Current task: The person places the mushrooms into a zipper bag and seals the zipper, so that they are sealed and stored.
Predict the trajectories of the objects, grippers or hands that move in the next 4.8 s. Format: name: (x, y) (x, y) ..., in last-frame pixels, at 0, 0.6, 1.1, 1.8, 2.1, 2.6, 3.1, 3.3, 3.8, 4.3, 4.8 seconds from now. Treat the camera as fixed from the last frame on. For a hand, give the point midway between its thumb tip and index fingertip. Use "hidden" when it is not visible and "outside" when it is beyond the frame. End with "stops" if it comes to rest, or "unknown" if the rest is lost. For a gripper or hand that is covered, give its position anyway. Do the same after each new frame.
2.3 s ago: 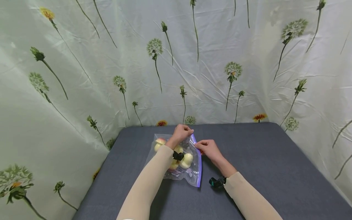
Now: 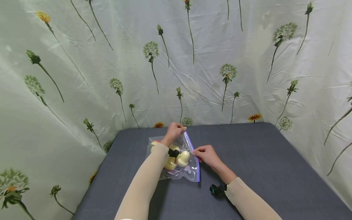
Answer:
clear zipper bag of mushrooms with purple seal: (171, 158) (171, 157) (171, 157) (172, 157) (172, 157) (172, 157) (171, 157) (171, 157) (172, 157) (175, 157) (181, 156)
left hand: (184, 130) (184, 129) (184, 129) (184, 128) (184, 128) (184, 127) (183, 126) (183, 125) (185, 126) (190, 125) (196, 126)
right hand: (191, 154) (193, 157) (193, 158) (195, 162) (196, 163) (197, 166) (198, 169) (198, 170) (200, 174) (202, 176) (208, 178)

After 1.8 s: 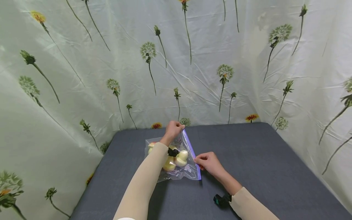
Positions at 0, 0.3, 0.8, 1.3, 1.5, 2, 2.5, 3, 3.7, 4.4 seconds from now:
clear zipper bag of mushrooms with purple seal: (169, 158) (169, 158) (169, 157) (168, 157) (169, 157) (170, 158) (173, 158) (179, 157) (189, 158) (194, 159)
left hand: (182, 129) (182, 128) (181, 127) (181, 126) (181, 126) (183, 126) (188, 126) (194, 126) (207, 128) (206, 126)
right hand: (193, 162) (193, 164) (194, 166) (196, 169) (196, 170) (197, 174) (200, 176) (206, 178) (220, 182) (224, 185)

